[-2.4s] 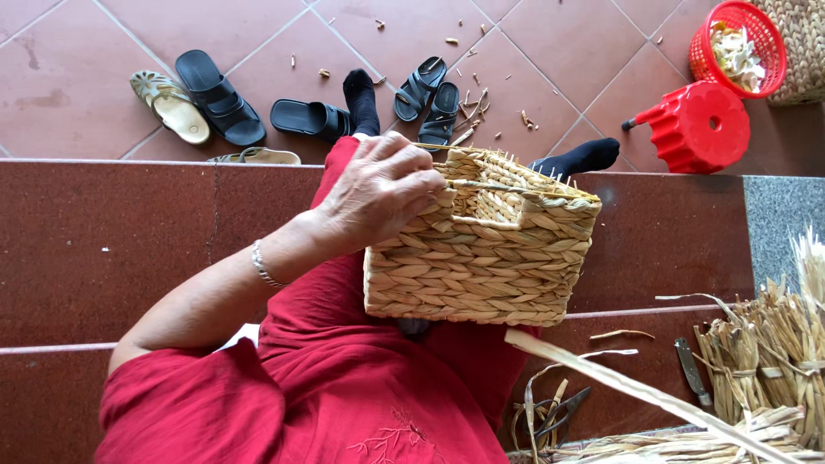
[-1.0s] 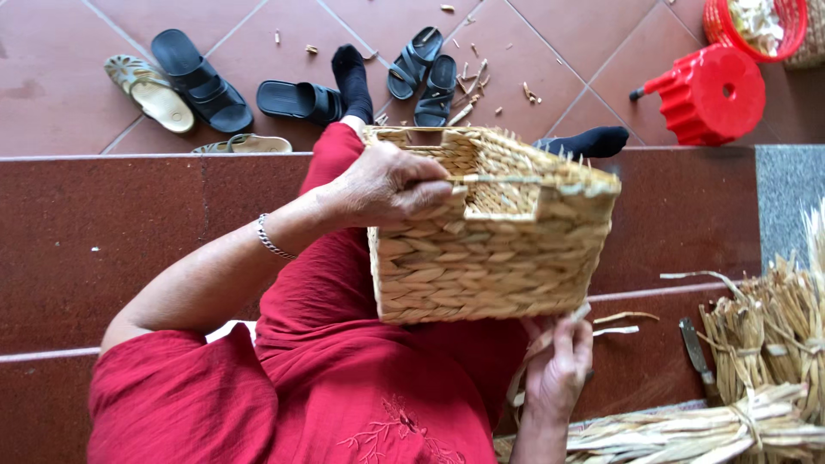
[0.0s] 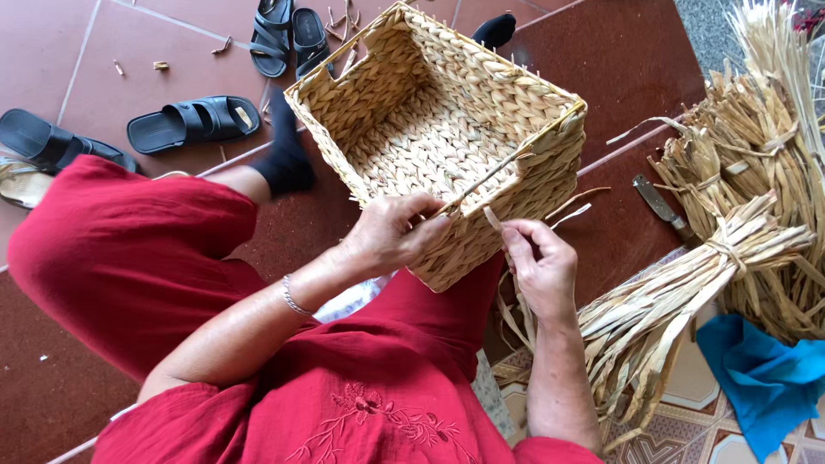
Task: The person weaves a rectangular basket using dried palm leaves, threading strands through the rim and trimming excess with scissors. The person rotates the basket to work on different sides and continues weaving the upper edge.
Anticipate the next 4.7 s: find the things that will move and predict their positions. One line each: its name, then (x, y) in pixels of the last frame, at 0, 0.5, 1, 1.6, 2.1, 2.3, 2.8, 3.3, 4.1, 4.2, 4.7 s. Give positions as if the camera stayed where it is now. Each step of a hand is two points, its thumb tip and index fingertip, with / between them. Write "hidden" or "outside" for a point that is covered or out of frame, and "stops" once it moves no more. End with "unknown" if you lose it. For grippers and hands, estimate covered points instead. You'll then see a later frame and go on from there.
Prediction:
rectangular woven basket: (441, 139) (441, 136) (439, 138) (438, 138) (437, 138) (436, 136) (439, 138) (445, 117) (451, 123) (445, 122) (443, 121)
long dried palm leaf strand: (509, 264) (504, 267) (500, 266) (518, 249) (454, 259) (436, 260) (409, 235) (240, 113) (244, 94) (234, 109) (280, 84)
left hand: (442, 220)/(442, 207) (445, 195)/(447, 180) (442, 198)/(437, 194) (451, 212)/(457, 179) (453, 213)/(443, 205) (450, 239)/(442, 211) (403, 186)/(424, 193) (125, 70)/(167, 82) (98, 77)/outside (75, 80)/(12, 10) (319, 93)/(335, 102)
right hand: (508, 231)/(506, 227) (474, 196)/(472, 196) (479, 209)/(479, 204) (519, 245)/(530, 246) (457, 277)/(458, 282) (428, 289)/(433, 275) (460, 213)/(459, 210) (507, 154)/(506, 156) (506, 182)/(504, 172) (498, 184)/(498, 173) (484, 181)/(492, 172)

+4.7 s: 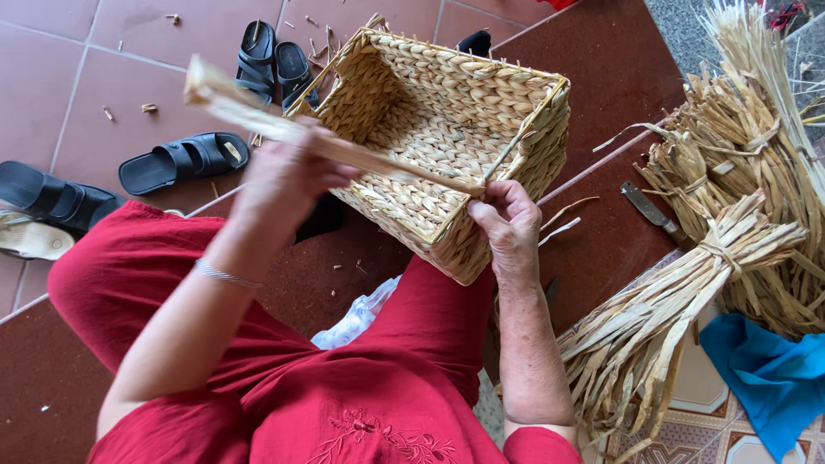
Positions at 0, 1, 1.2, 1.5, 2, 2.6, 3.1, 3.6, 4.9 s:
long dried palm leaf strand: (264, 122) (201, 121) (224, 77) (306, 43) (232, 134) (426, 110) (511, 309) (520, 334) (483, 261)
left hand: (303, 128)/(320, 135) (458, 195)/(454, 198) (458, 196)/(452, 196) (463, 196)/(455, 191) (461, 189)/(457, 184) (474, 195)/(474, 185) (464, 203)/(474, 183) (455, 196)/(454, 189) (452, 197)/(449, 192)
right hand: (473, 200)/(480, 191) (470, 202)/(476, 189) (470, 204)/(476, 190) (472, 201)/(478, 187) (474, 209)/(482, 203) (546, 313)/(547, 323) (600, 441)/(586, 435) (583, 452)/(583, 441) (471, 256)/(484, 246)

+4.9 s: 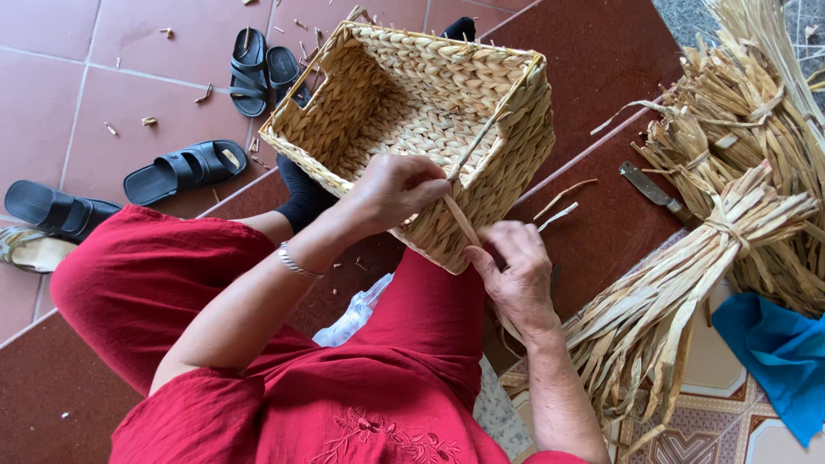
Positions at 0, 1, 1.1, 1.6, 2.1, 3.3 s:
long dried palm leaf strand: (480, 251) (474, 232) (473, 230) (474, 228) (473, 229) (491, 252)
left hand: (444, 189)/(442, 185) (421, 223)/(431, 210) (423, 219)/(431, 208) (429, 220)/(437, 209) (429, 214)/(429, 208) (452, 201)/(439, 203)
right hand: (467, 247)/(480, 236) (453, 232)/(437, 212) (456, 234)/(437, 212) (460, 236)/(442, 215) (457, 240)/(440, 213) (489, 255)/(491, 273)

